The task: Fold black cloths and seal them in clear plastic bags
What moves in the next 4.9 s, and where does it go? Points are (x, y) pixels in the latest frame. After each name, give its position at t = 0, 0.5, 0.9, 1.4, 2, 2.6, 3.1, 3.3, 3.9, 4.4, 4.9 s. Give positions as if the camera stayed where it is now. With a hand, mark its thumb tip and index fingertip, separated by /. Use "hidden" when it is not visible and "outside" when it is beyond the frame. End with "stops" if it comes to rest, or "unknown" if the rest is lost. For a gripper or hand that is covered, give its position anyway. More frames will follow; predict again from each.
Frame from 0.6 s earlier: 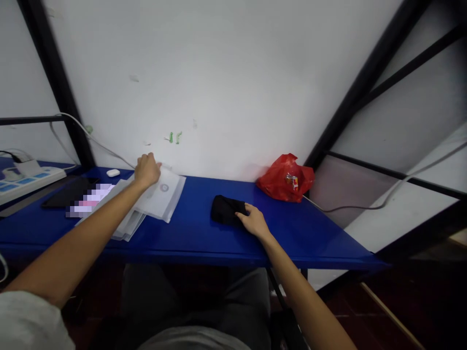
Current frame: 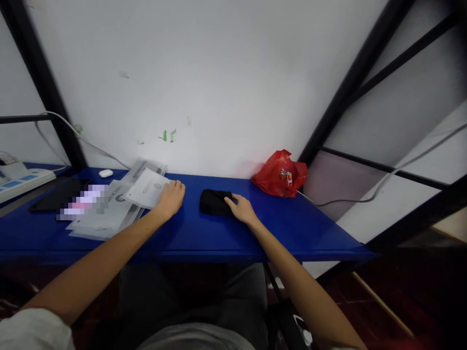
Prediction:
black cloth: (217, 202) (216, 202) (216, 202) (216, 201) (210, 201) (209, 214) (207, 205) (216, 211) (216, 210) (222, 192) (216, 214)
left hand: (183, 194)/(183, 189) (198, 206)/(195, 198) (196, 206)/(194, 196) (231, 216)/(228, 207) (217, 215)/(218, 214) (195, 205)/(187, 202) (186, 191)/(184, 191) (186, 196)/(184, 189) (192, 206)/(191, 202) (192, 185)/(193, 185) (193, 219)/(193, 210)
right hand: (229, 196)/(227, 194) (239, 206)/(241, 200) (238, 207)/(241, 200) (238, 206)/(240, 200) (238, 207)/(241, 200) (239, 204)/(238, 199) (229, 218)/(228, 214) (250, 213)/(246, 207) (238, 205)/(234, 201) (249, 192)/(247, 190) (236, 220)/(235, 211)

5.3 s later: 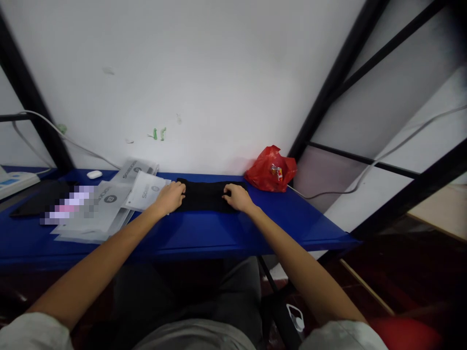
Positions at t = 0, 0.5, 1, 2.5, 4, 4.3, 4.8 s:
left hand: (183, 195)/(185, 195) (193, 199)/(189, 191) (190, 204)/(185, 195) (192, 210)/(192, 206) (176, 204)/(179, 207) (177, 197)/(181, 195) (185, 218)/(185, 210)
right hand: (225, 197)/(224, 195) (231, 193)/(230, 190) (230, 200)/(231, 194) (222, 210)/(224, 212) (230, 203)/(230, 211) (225, 197)/(228, 202) (227, 221)/(226, 210)

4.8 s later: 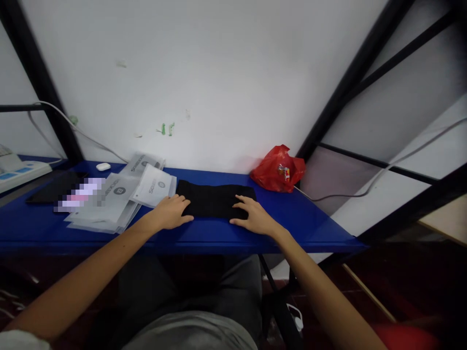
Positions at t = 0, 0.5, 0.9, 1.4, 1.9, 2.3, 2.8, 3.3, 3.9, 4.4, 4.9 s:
black cloth: (213, 200) (214, 201) (211, 203) (211, 205) (214, 207) (202, 203) (210, 207) (203, 206) (205, 205) (196, 200) (209, 201)
left hand: (191, 213)/(190, 205) (183, 205)/(185, 208) (183, 190)/(185, 185) (190, 203)/(185, 198) (190, 205)/(185, 204) (169, 183)/(166, 179) (199, 187)/(194, 181) (194, 197)/(192, 193) (197, 202)/(190, 205) (178, 184)/(177, 180) (214, 207)/(211, 202)
right hand: (232, 219)/(232, 207) (241, 214)/(236, 211) (235, 192)/(233, 187) (236, 204)/(234, 196) (243, 203)/(240, 195) (238, 200)/(235, 196) (239, 203)/(236, 200) (212, 207)/(207, 198) (217, 205)/(213, 201) (247, 206)/(244, 201) (246, 207)/(244, 203)

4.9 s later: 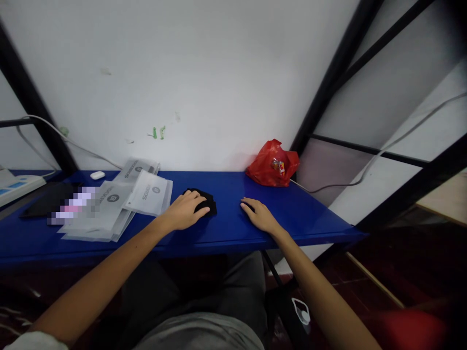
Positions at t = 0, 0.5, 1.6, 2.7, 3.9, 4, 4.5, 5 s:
black cloth: (204, 201) (199, 205) (189, 204) (234, 201) stops
clear plastic bag with logo: (149, 193) (149, 193) (130, 192) (187, 191) stops
left hand: (208, 207)/(206, 202) (193, 204)/(196, 199) (170, 205)/(169, 205) (185, 204)/(191, 203) (174, 198)/(173, 202) stops
right hand: (242, 205)/(240, 200) (206, 212)/(202, 206) (190, 194)/(184, 191) (226, 207)/(227, 197) (223, 202)/(220, 202) (233, 206)/(233, 206) (242, 220)/(234, 202) (231, 214)/(231, 202)

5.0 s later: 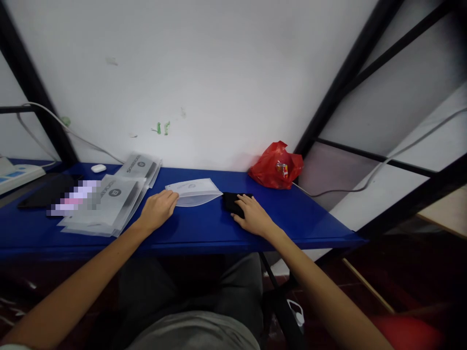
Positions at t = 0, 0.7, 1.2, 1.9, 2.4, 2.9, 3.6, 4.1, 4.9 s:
black cloth: (234, 203) (235, 200) (226, 205) (207, 210) (202, 211) (204, 208) (203, 210) (203, 211) hidden
clear plastic bag with logo: (194, 192) (194, 193) (184, 188) (191, 187) (195, 192) (203, 199) (201, 200) (201, 200) (197, 202)
left hand: (177, 197)/(175, 201) (176, 199)/(178, 201) (171, 195)/(177, 198) (194, 198)/(194, 202) (202, 202)/(205, 205) (189, 206)/(194, 206) (184, 212)/(192, 210) (183, 218)/(187, 219) (184, 200)/(187, 196)
right hand: (234, 215)/(234, 203) (240, 209)/(231, 197) (241, 215)/(223, 200) (223, 220)/(205, 202) (208, 209)/(198, 204) (203, 206)/(197, 195) (210, 221)/(204, 211) (210, 230)/(206, 216) (200, 204)/(195, 204)

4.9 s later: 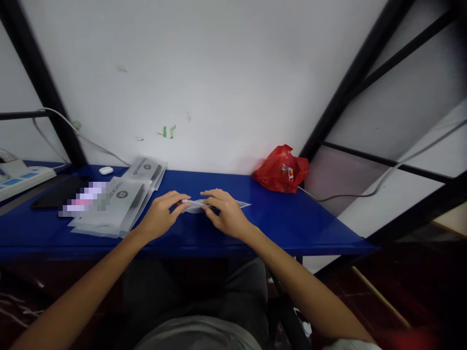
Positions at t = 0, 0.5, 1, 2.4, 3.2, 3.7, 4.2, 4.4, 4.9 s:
left hand: (189, 203)/(193, 199) (188, 206)/(192, 208) (196, 210)/(200, 215) (187, 206)/(191, 208) (188, 206)/(192, 210) (189, 207)/(194, 210) (202, 212)/(200, 215) (198, 211)/(195, 213) (196, 211)/(197, 212)
right hand: (206, 207)/(200, 207) (205, 211)/(201, 208) (203, 213)/(197, 211) (217, 209)/(213, 209) (216, 211)/(212, 209) (217, 213)/(214, 214) (213, 215)/(207, 217) (214, 214)/(208, 216) (210, 219)/(207, 217)

